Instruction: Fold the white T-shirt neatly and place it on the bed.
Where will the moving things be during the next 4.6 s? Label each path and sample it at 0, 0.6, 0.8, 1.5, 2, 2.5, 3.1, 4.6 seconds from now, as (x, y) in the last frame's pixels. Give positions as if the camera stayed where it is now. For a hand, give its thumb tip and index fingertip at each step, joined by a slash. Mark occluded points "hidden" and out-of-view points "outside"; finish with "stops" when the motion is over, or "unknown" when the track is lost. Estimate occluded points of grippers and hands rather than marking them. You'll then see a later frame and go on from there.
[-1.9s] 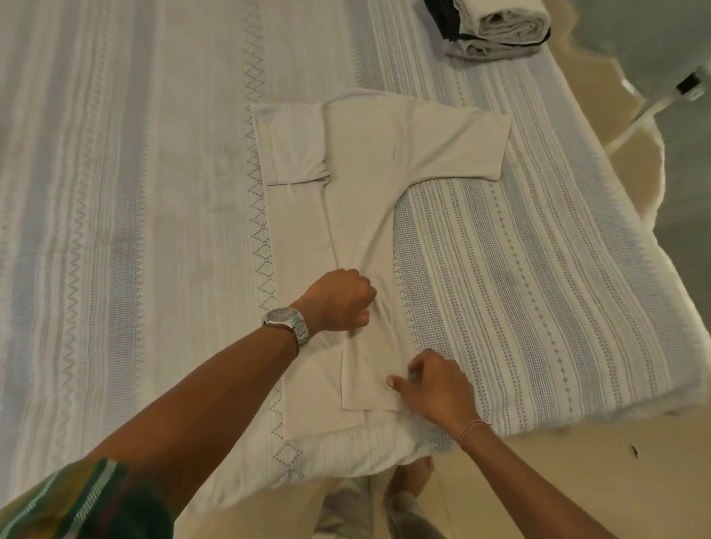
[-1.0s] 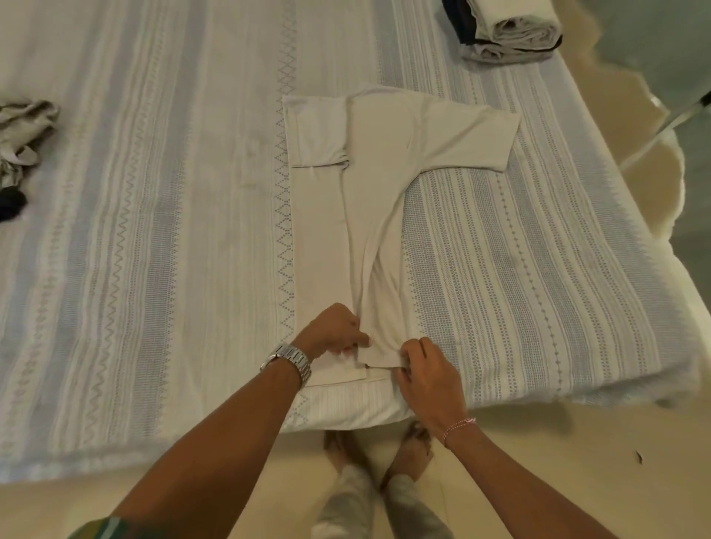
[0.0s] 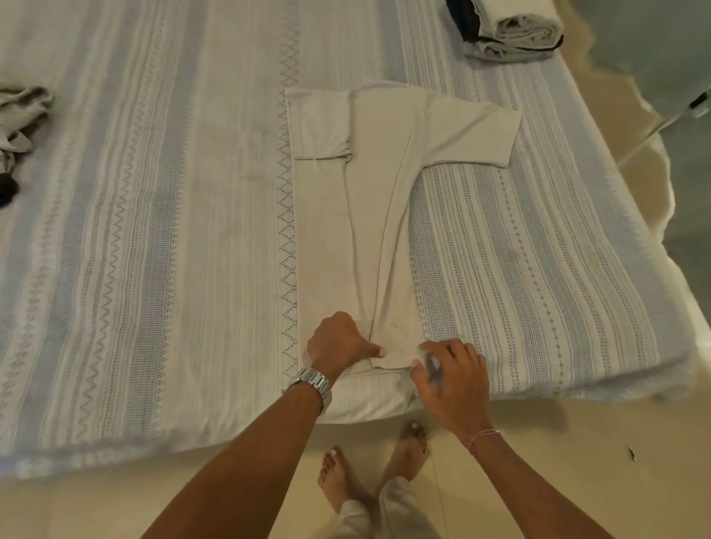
white T-shirt: (361, 219) (368, 221) (368, 221) (369, 186) (358, 182) (349, 197) (347, 196) (347, 208)
left hand: (388, 352)/(354, 344) (409, 241)/(375, 247) (412, 203)/(384, 204) (424, 108)/(405, 116) (372, 61)/(378, 63) (323, 68)/(330, 69) (310, 99)/(293, 111) (354, 148)/(341, 154)
right hand: (417, 363)/(423, 351) (454, 241)/(456, 236) (457, 192)/(464, 194) (482, 101)/(478, 103) (395, 104)/(392, 91) (383, 145)/(386, 132) (386, 112)/(392, 96) (355, 188)/(370, 188)

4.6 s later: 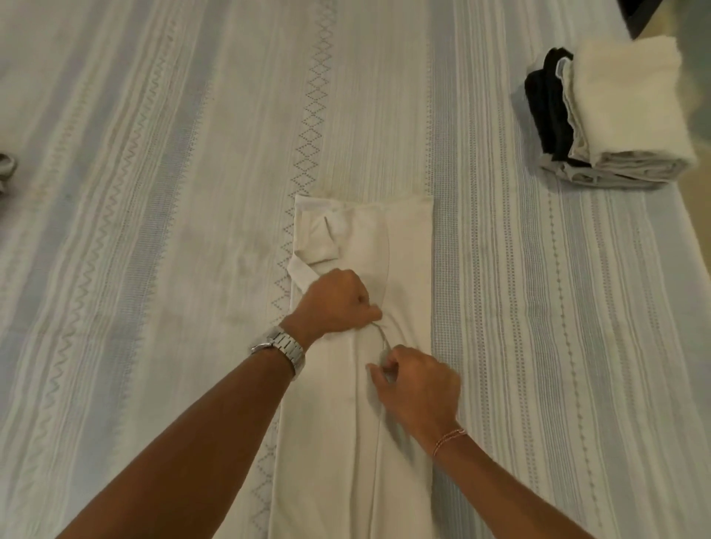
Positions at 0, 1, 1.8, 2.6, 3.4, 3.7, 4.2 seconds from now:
white T-shirt: (355, 372) (355, 411) (353, 428) (355, 460) (348, 496) (344, 500) (342, 464)
left hand: (374, 309)/(355, 321) (367, 311)/(347, 321) (353, 398)/(347, 403) outside outside outside outside/(361, 505)
right hand: (368, 370)/(389, 377) (357, 401)/(368, 403) (369, 494)/(375, 495) outside outside outside outside/(376, 515)

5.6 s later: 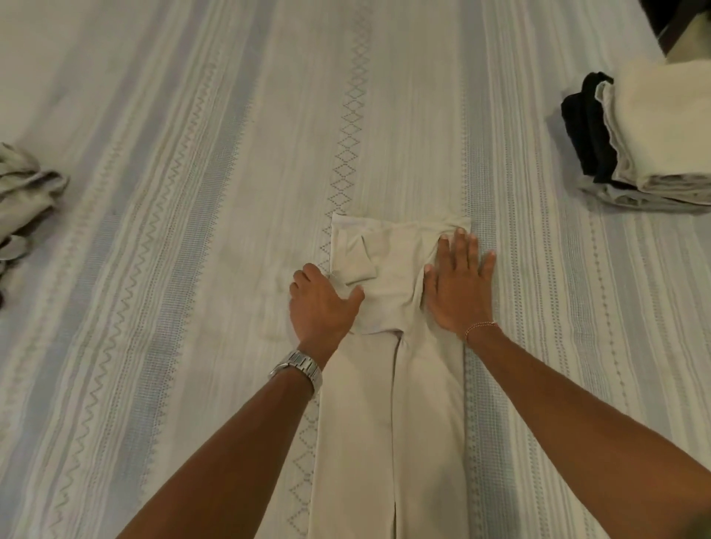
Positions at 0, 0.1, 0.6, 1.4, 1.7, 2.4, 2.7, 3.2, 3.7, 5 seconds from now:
white T-shirt: (394, 378) (394, 372) (392, 363) (393, 358) (393, 355) (394, 355) (394, 355) (393, 347) stops
left hand: (360, 289)/(318, 278) (351, 285)/(317, 274) (347, 282)/(322, 280) (404, 243)/(384, 245) (403, 244)/(378, 242) (382, 228)/(387, 246) (387, 224)/(388, 218) (399, 224)/(385, 226) (387, 218)/(379, 208) (340, 211)/(335, 220)
right hand: (430, 267)/(448, 241) (415, 264)/(425, 245) (363, 249)/(368, 256) (451, 258)/(440, 264) (458, 268)/(460, 260) (452, 264)/(475, 253) (392, 313)/(394, 325) (392, 304)/(388, 321) (388, 310)/(380, 332) (466, 213)/(465, 216)

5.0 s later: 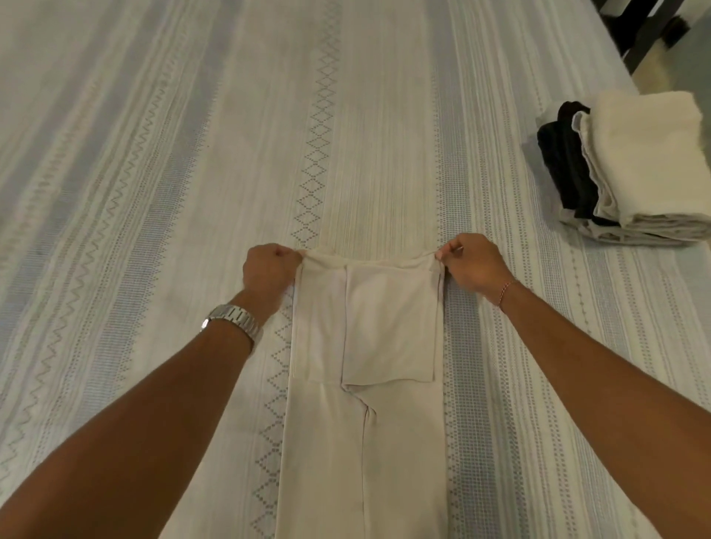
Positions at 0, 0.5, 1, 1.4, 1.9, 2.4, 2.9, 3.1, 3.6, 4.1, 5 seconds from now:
white T-shirt: (367, 400) (366, 415) (369, 480) (369, 480) (369, 480) (369, 480) (371, 506) (368, 514) (366, 437) (366, 417) (367, 427)
left hand: (304, 251)/(299, 262) (309, 263)/(291, 251) (363, 447)/(359, 398) outside/(360, 514) outside outside outside outside outside (293, 522)/(281, 536) outside
right hand: (442, 252)/(441, 257) (421, 275)/(430, 256) (363, 462)/(374, 407) outside/(374, 527) outside outside outside outside outside (450, 529)/outside outside

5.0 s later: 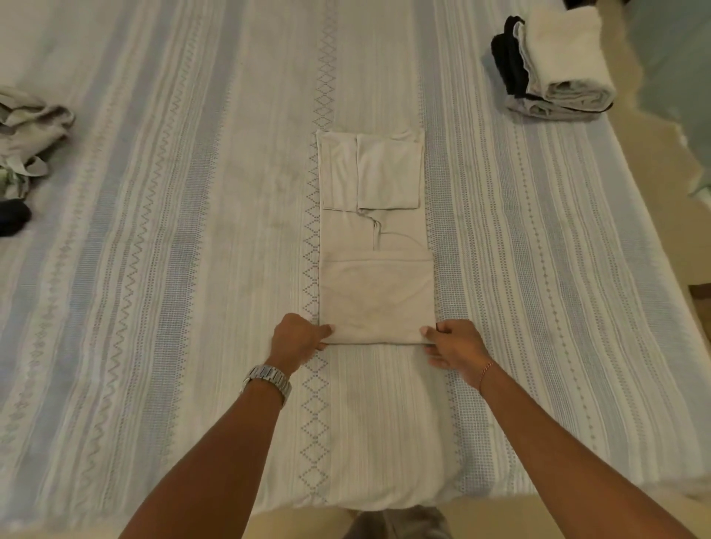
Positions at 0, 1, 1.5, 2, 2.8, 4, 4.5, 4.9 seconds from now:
white T-shirt: (374, 241) (380, 256) (376, 235) (377, 228) (376, 225) (379, 246) (385, 212) (382, 223)
left hand: (335, 327)/(321, 340) (333, 348)/(329, 322) (324, 230)/(323, 246) (329, 206)/(323, 217) (377, 270)/(364, 228) (332, 291)/(334, 281) (327, 177)/(328, 194) (331, 191)/(322, 198)
right hand: (423, 330)/(432, 333) (447, 332)/(445, 319) (430, 228)/(431, 240) (427, 208)/(431, 220) (384, 276)/(399, 230) (435, 289)/(432, 280) (434, 173)/(436, 199) (422, 182)/(434, 196)

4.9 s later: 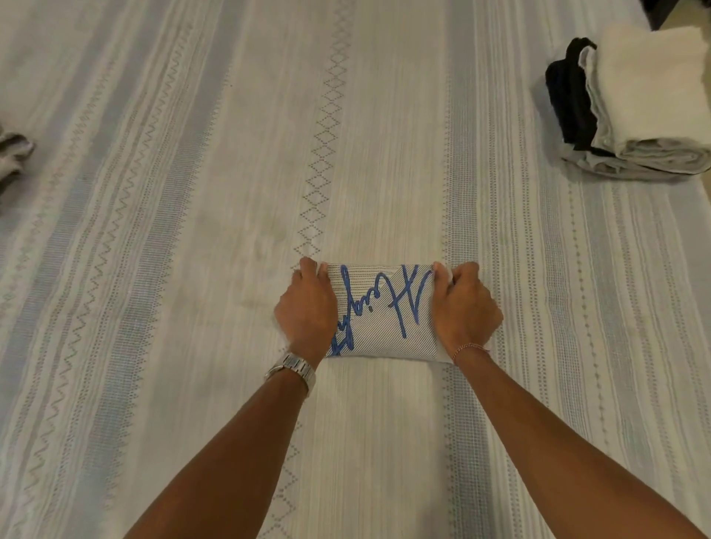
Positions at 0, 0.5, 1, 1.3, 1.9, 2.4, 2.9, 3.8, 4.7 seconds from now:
white T-shirt: (383, 312) (380, 313) (380, 313) (377, 315) (372, 313) (382, 336) (392, 348) (394, 348) (648, 270)
left hand: (320, 267)/(310, 270) (372, 303)/(362, 267) (362, 292)/(334, 260) (340, 296)/(305, 294) (300, 266)/(325, 274) (288, 275)/(333, 303) (322, 304)/(320, 311) (335, 318)/(327, 337) (595, 226)/(578, 235)
right hand: (441, 264)/(455, 280) (385, 302)/(408, 267) (379, 297)/(413, 264) (364, 299)/(383, 282) (346, 283)/(340, 301) (445, 309)/(433, 299) (461, 311)/(467, 303) (454, 334)/(455, 347) outside

